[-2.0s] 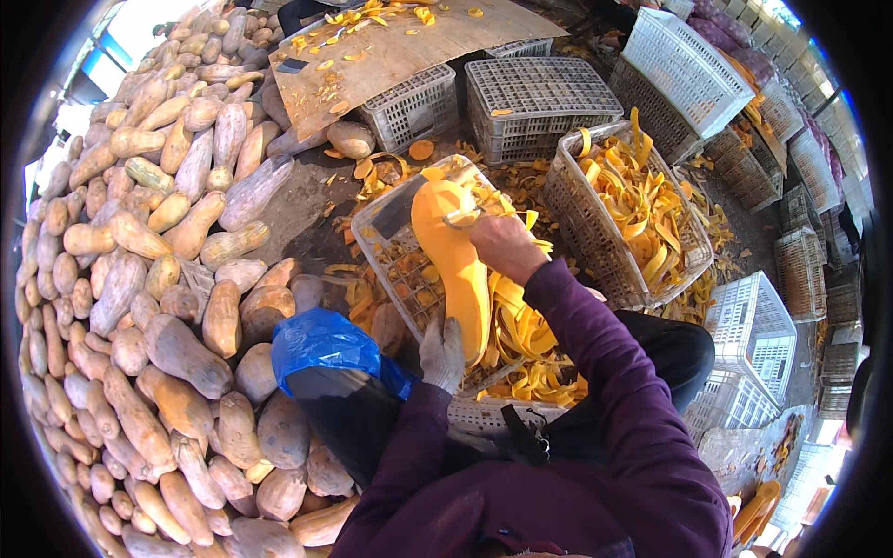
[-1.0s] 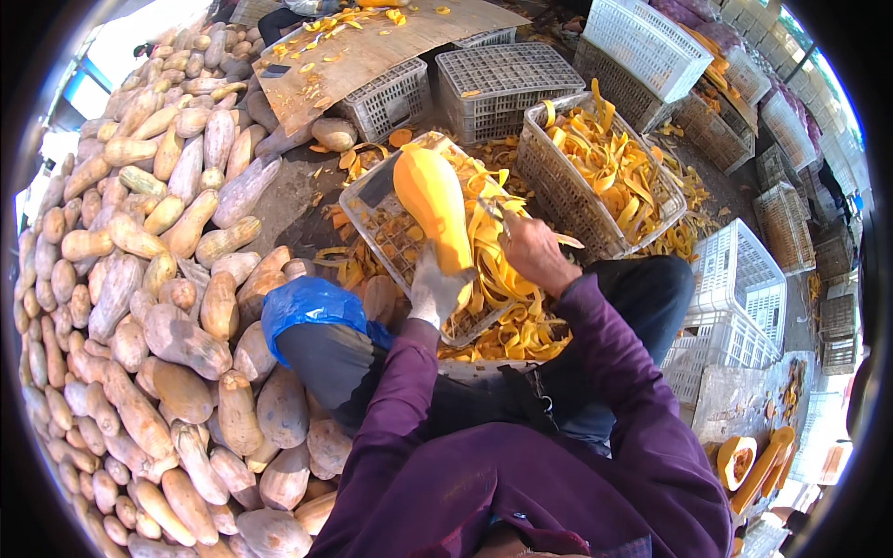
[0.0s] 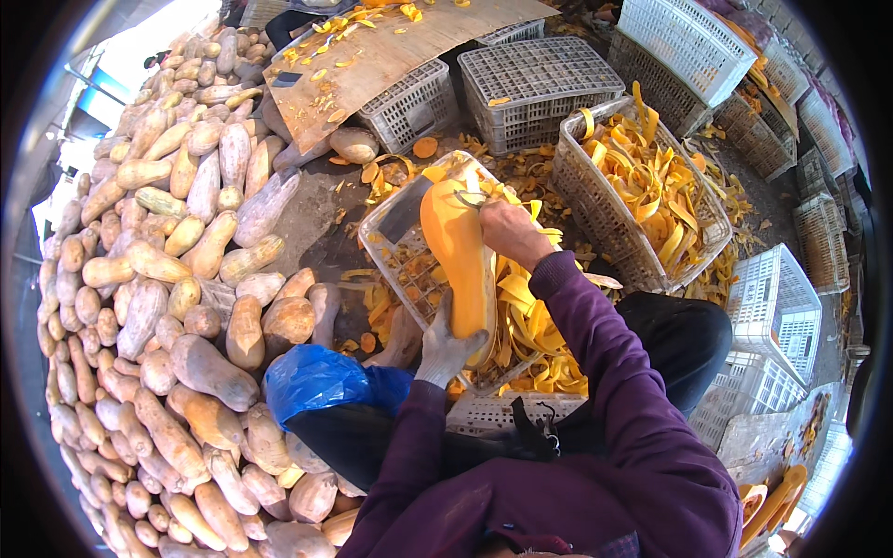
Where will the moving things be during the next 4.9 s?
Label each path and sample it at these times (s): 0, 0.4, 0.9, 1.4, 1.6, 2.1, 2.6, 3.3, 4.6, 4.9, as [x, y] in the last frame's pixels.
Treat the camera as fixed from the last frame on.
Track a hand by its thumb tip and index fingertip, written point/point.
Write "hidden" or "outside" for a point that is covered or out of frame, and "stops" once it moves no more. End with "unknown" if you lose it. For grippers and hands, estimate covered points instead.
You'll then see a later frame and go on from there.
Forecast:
metal vegetable peeler: [474, 201] [476, 287] [481, 233] [456, 179] [465, 189] [482, 327] [497, 211] [483, 331] [478, 208] [471, 288]
left hand: [485, 329]/[451, 290] [453, 305]/[441, 289] [462, 313]/[447, 296] [467, 320]/[452, 302] [469, 316]/[458, 299] [464, 306]/[462, 293] [491, 332]/[466, 299] [448, 309]/[446, 298] [471, 339]/[443, 300] [440, 305]/[432, 293]
right hand: [487, 223]/[488, 221] [493, 307]/[496, 305] [486, 255]/[497, 226] [464, 187]/[476, 189] [477, 202]/[486, 206] [496, 348]/[500, 344] [509, 227]/[513, 226] [495, 354]/[501, 343] [486, 231]/[493, 234] [484, 312]/[488, 313]

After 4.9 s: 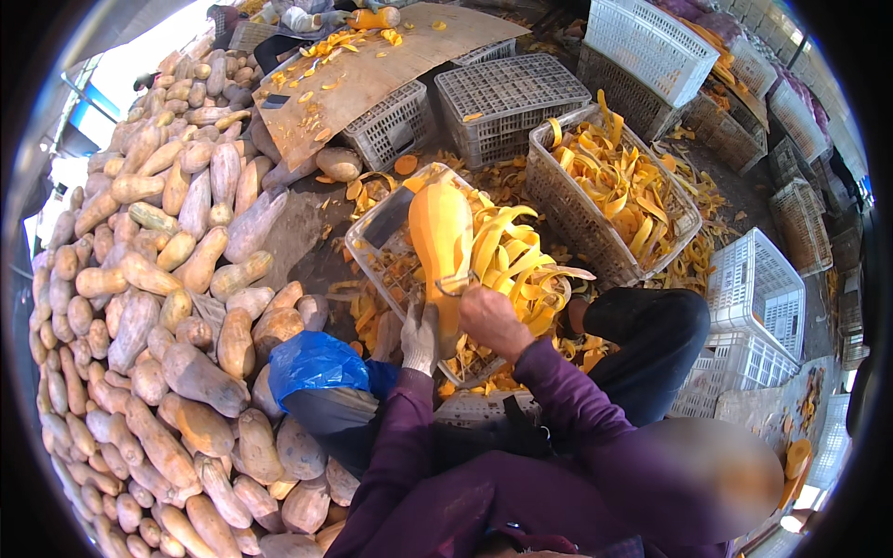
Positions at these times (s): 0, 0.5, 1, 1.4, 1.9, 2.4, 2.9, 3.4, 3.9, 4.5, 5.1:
peeled orange butternut squash: [444, 258] [446, 268] [440, 269] [445, 256] [444, 263] [448, 262] [461, 259] [462, 262] [464, 262] [450, 267] [463, 260]
metal vegetable peeler: [455, 286] [475, 218] [458, 223] [457, 302] [476, 239] [463, 242] [465, 336] [473, 343] [475, 368] [483, 294] [506, 370]
left hand: [427, 304]/[419, 295] [430, 310]/[421, 304] [423, 311]/[418, 306] [428, 301]/[425, 297] [425, 303]/[421, 297] [431, 305]/[429, 298] [453, 297]/[448, 290] [462, 293]/[438, 282] [469, 296]/[461, 294] [442, 297]/[463, 286] [452, 281]/[475, 270]
right hand: [468, 308]/[472, 309] [485, 231]/[489, 230] [467, 239]/[470, 247] [467, 322]/[472, 318] [486, 258]/[488, 260] [476, 265]/[483, 267] [473, 358]/[481, 351] [481, 361]/[489, 355] [474, 391]/[483, 380] [487, 312]/[497, 309] [516, 393]/[525, 373]

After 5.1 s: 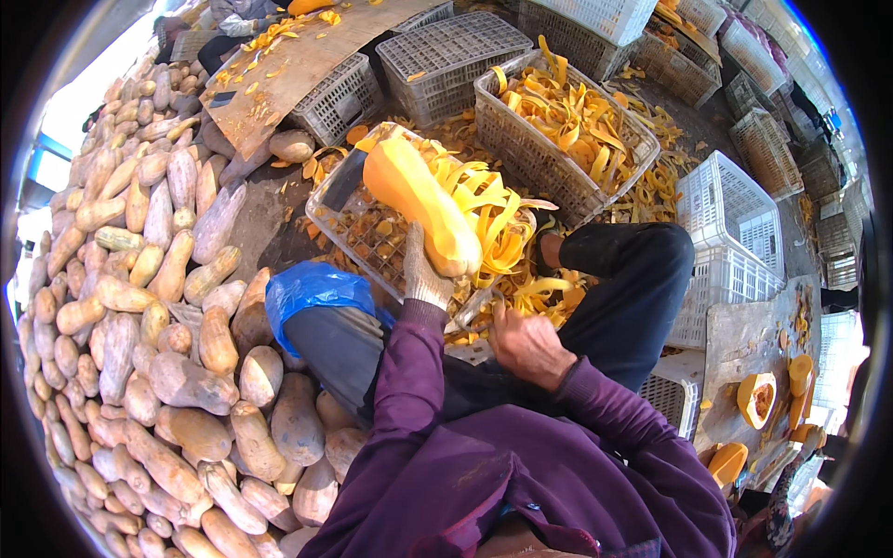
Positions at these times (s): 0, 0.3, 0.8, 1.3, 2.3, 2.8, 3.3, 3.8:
peeled orange butternut squash: [421, 204] [424, 201] [401, 207] [395, 209] [426, 205] [433, 198] [425, 200] [405, 251]
metal vegetable peeler: [483, 303] [466, 257] [441, 246] [428, 247] [451, 214] [471, 269] [522, 270] [459, 254]
left hand: [414, 224]/[436, 212] [417, 219]/[444, 208] [384, 236]/[411, 214] [374, 238]/[400, 215] [415, 225]/[441, 210] [435, 222]/[447, 215] [421, 225]/[437, 215] [380, 283]/[405, 264]
right hand: [497, 325]/[503, 304] [491, 280]/[492, 253] [463, 270]/[468, 256] [460, 273]/[461, 252] [468, 229]/[480, 229] [500, 291]/[492, 263] [536, 295]/[529, 269] [470, 269]/[471, 263]

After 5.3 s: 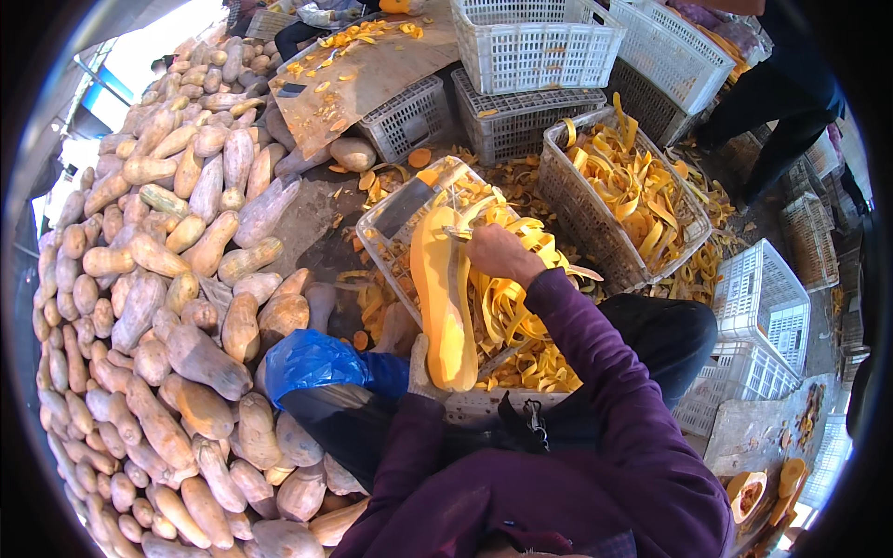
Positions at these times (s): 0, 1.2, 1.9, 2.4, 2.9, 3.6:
peeled orange butternut squash: [445, 296] [456, 288] [463, 272] [459, 268] [464, 268] [437, 242]
metal vegetable peeler: [455, 234] [469, 191] [478, 327] [506, 298] [487, 362] [539, 335]
left hand: [420, 334]/[444, 322] [431, 337]/[450, 329] [442, 313]/[467, 304] [442, 297]/[466, 285] [441, 299]/[465, 288] [434, 270]/[398, 236]
right hand: [474, 249]/[483, 253] [474, 209]/[486, 213] [497, 345]/[502, 337] [512, 328]/[520, 318] [501, 368]/[504, 362] [546, 356]/[559, 342]

